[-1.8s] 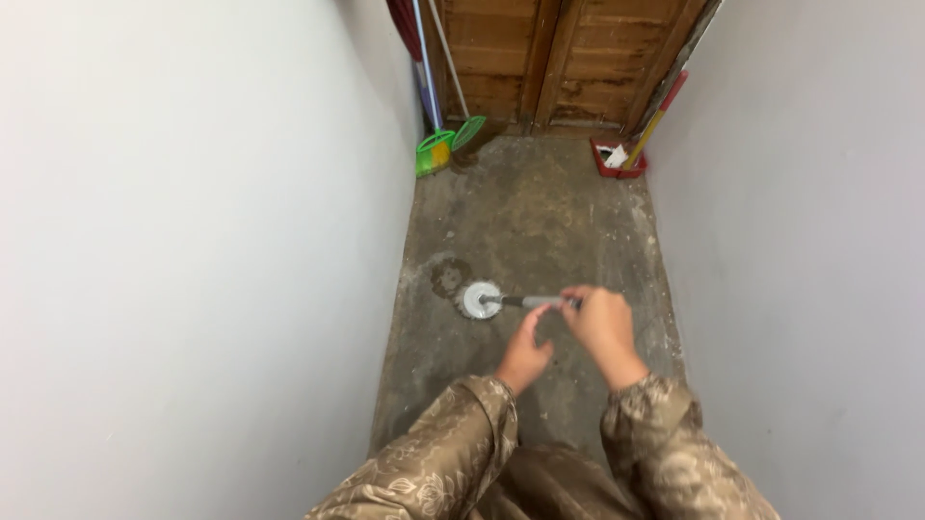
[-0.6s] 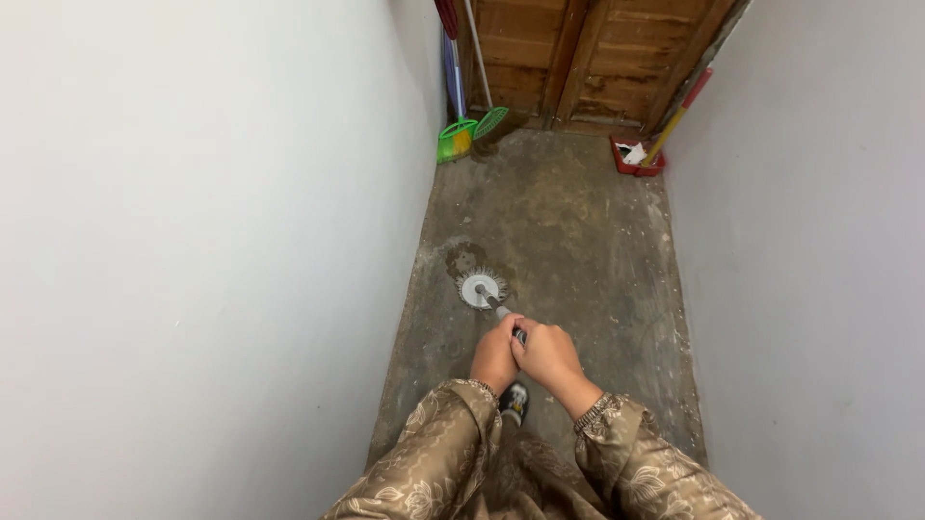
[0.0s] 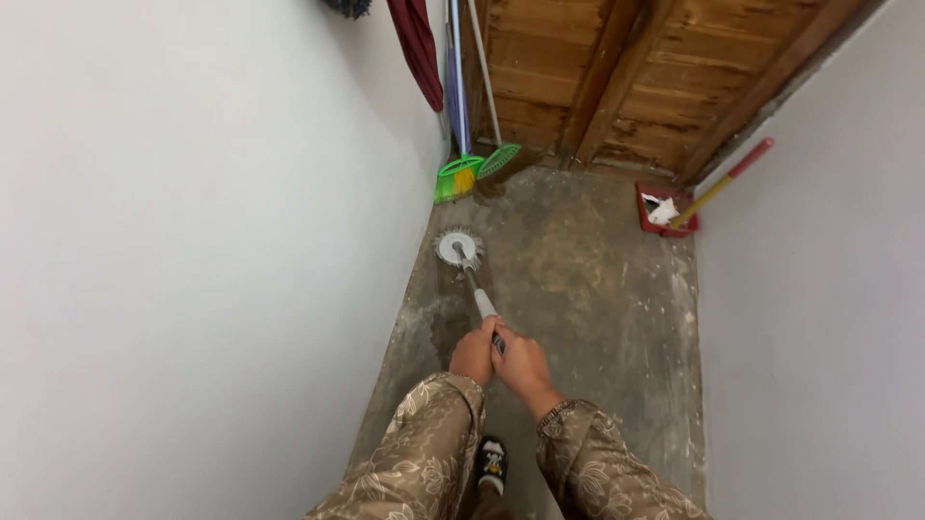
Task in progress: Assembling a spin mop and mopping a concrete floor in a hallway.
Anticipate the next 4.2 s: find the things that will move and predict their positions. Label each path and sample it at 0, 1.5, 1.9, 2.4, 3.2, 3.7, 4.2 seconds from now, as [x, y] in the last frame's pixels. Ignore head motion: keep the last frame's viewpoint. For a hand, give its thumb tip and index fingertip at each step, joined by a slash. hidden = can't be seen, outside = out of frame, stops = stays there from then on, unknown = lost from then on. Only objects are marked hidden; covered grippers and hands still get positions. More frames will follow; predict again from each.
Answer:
spin mop with round white head and gray handle: [477, 289] [372, 432] [379, 452] [384, 482] [485, 288] [531, 199] [556, 181]
left hand: [496, 339]/[500, 323] [397, 469]/[392, 441] [358, 496]/[378, 477] outside/[410, 519] [487, 334]/[486, 320] [545, 237]/[543, 236] [544, 227]/[543, 225]
right hand: [491, 347]/[492, 327] [367, 479]/[376, 461] [383, 488]/[381, 489] [421, 483]/[407, 494] [495, 323]/[483, 325] [543, 246]/[532, 251] [561, 228]/[551, 231]

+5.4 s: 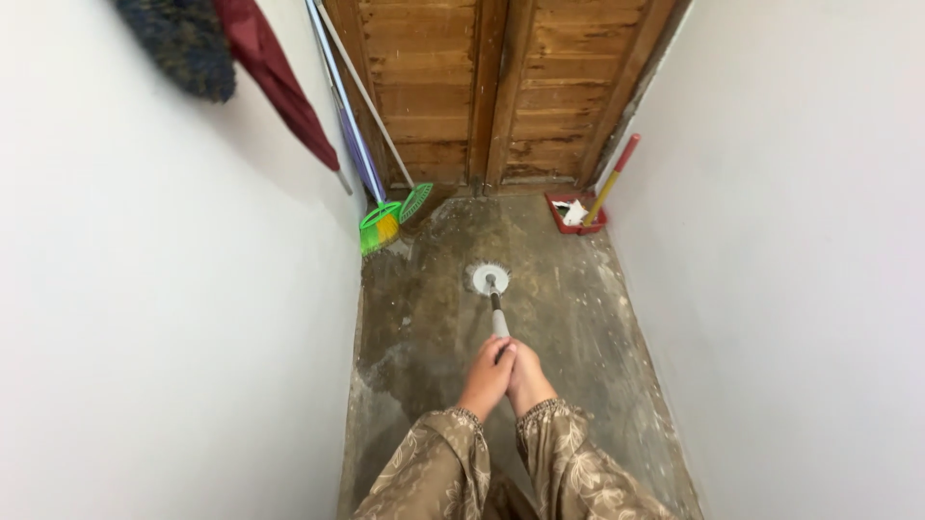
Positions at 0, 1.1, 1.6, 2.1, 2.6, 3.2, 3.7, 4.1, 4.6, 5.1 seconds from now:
spin mop with round white head and gray handle: [497, 311] [519, 284] [557, 207] [561, 208] [564, 307] [573, 421] [608, 302] [636, 247] [691, 355] [716, 436]
left hand: [512, 348]/[508, 338] [551, 315]/[547, 307] [574, 228]/[570, 228] [581, 242]/[573, 233] [586, 347]/[581, 341] [597, 467]/[596, 466] [635, 334]/[640, 334] [672, 280]/[661, 268] [739, 404]/[719, 395] [794, 497]/[780, 489]
right hand: [507, 334]/[496, 336] [537, 319]/[522, 327] [563, 257]/[553, 258] [565, 252]/[562, 252] [571, 341]/[563, 340] [561, 420]/[560, 422] [604, 339]/[592, 332] [632, 275]/[620, 282] [706, 397]/[681, 389] [718, 453]/[700, 448]

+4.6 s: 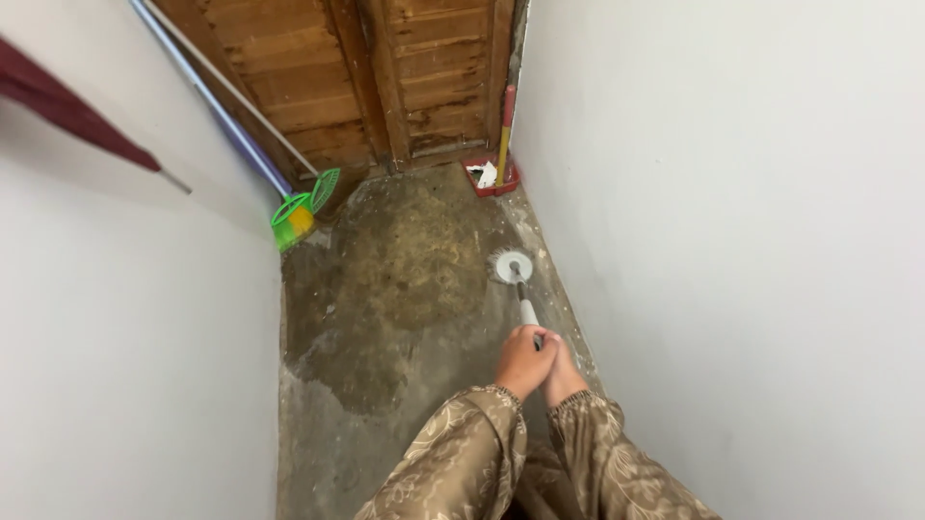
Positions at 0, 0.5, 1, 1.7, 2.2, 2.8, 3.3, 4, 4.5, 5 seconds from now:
spin mop with round white head and gray handle: [525, 300] [548, 371] [568, 258] [560, 276] [530, 455] [568, 438] outside [634, 434] [608, 369] outside
left hand: [554, 338]/[544, 333] [589, 412]/[586, 407] [597, 282]/[593, 285] [588, 307]/[586, 313] [608, 486]/[589, 505] outside/[620, 512] outside outside/[640, 476] [628, 467]/[615, 418] outside
right hand: [546, 336]/[529, 333] [568, 386]/[550, 384] [591, 290]/[572, 287] [588, 313]/[571, 322] [566, 478]/[540, 500] [600, 450]/[596, 464] outside [663, 508]/[663, 480] [634, 419]/[628, 423] outside

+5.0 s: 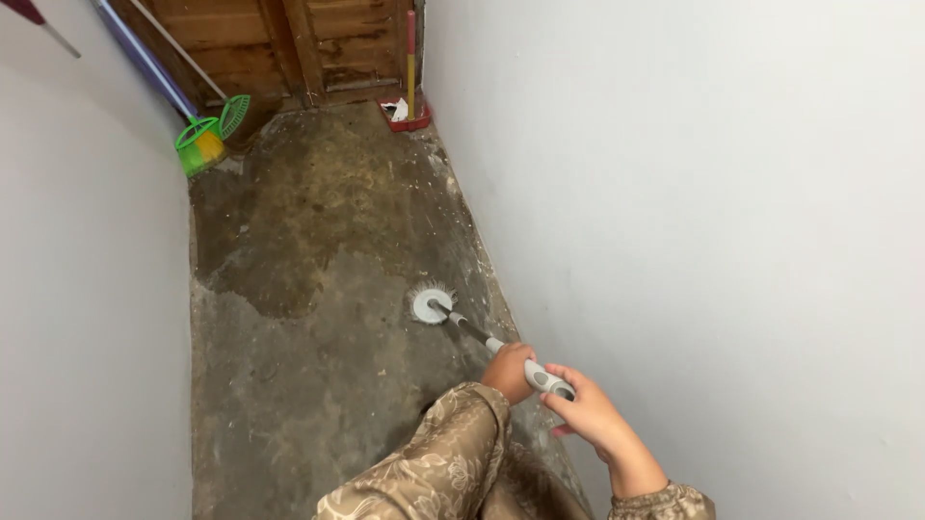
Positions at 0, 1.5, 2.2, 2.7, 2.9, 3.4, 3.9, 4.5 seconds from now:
spin mop with round white head and gray handle: [490, 342] [199, 249] [244, 436] [237, 334] [213, 299] [139, 350] [145, 401] [365, 219]
left hand: [537, 375]/[532, 363] [258, 263]/[251, 259] [314, 368]/[294, 373] [304, 304]/[292, 302] [285, 286]/[272, 284] [215, 290]/[205, 292] [211, 361]/[194, 360] [415, 234]/[415, 225]
right hand: [543, 393]/[545, 369] [250, 273]/[248, 266] [278, 324]/[286, 352] [274, 285]/[292, 305] [257, 274]/[271, 292] [138, 230]/[168, 254] [107, 298]/[157, 313] [406, 166]/[411, 198]

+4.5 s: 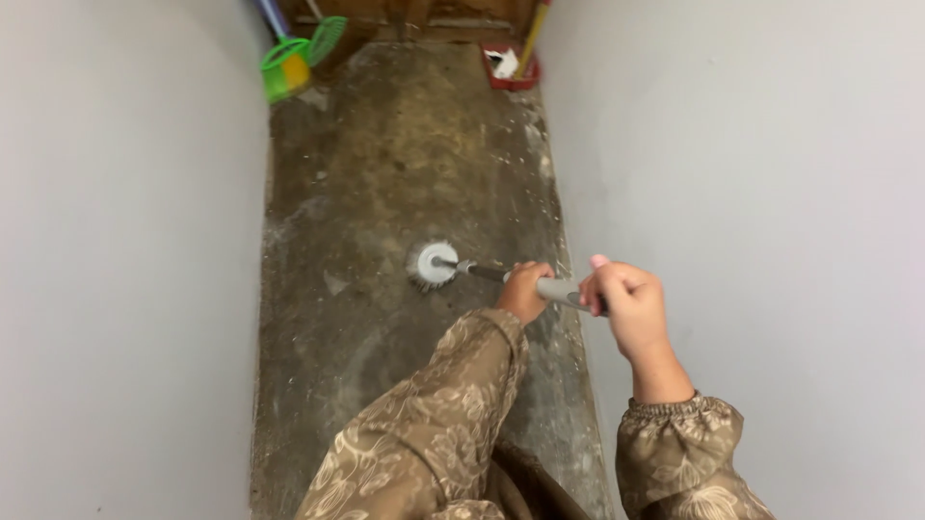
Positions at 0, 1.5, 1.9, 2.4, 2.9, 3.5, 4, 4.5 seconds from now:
spin mop with round white head and gray handle: [506, 277] [700, 505] outside outside outside outside outside outside
left hand: [546, 288]/[549, 280] [712, 508]/[720, 501] [618, 517]/[626, 507] outside outside outside outside outside
right hand: [598, 260]/[595, 303] outside outside outside outside outside outside outside

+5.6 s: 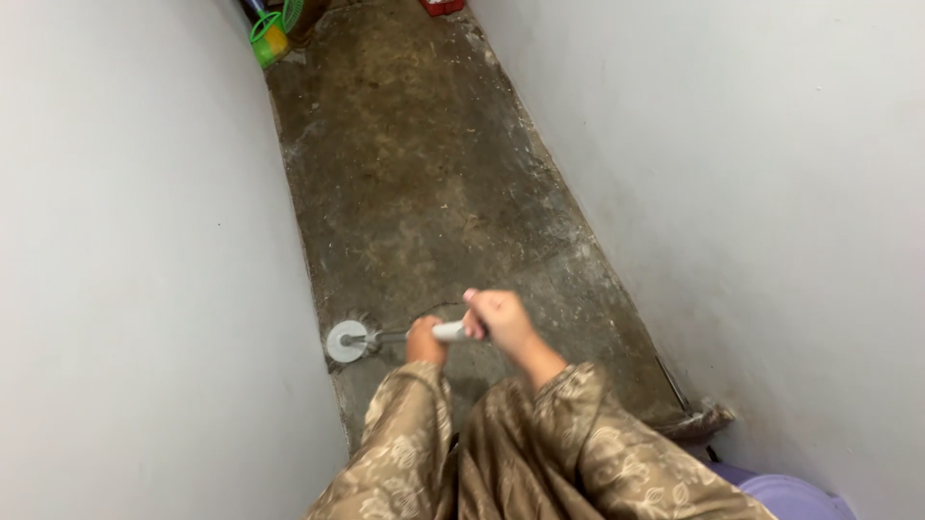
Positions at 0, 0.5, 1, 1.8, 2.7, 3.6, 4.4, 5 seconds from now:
spin mop with round white head and gray handle: [409, 335] [515, 295] [643, 235] [684, 190] [610, 108] [565, 41] [731, 226] [740, 297]
left hand: [442, 332]/[442, 325] [541, 305]/[534, 303] [636, 267]/[642, 264] [711, 232]/[708, 225] [644, 150]/[647, 145] [590, 87]/[590, 70] [776, 272]/[791, 249] [773, 348]/[764, 326]
right hand: [471, 293]/[476, 326] [588, 295]/[587, 326] [707, 270]/[695, 284] [726, 216]/[712, 235] [648, 141]/[646, 158] [596, 54]/[596, 69] [834, 228]/[829, 252] [911, 303]/[895, 326]

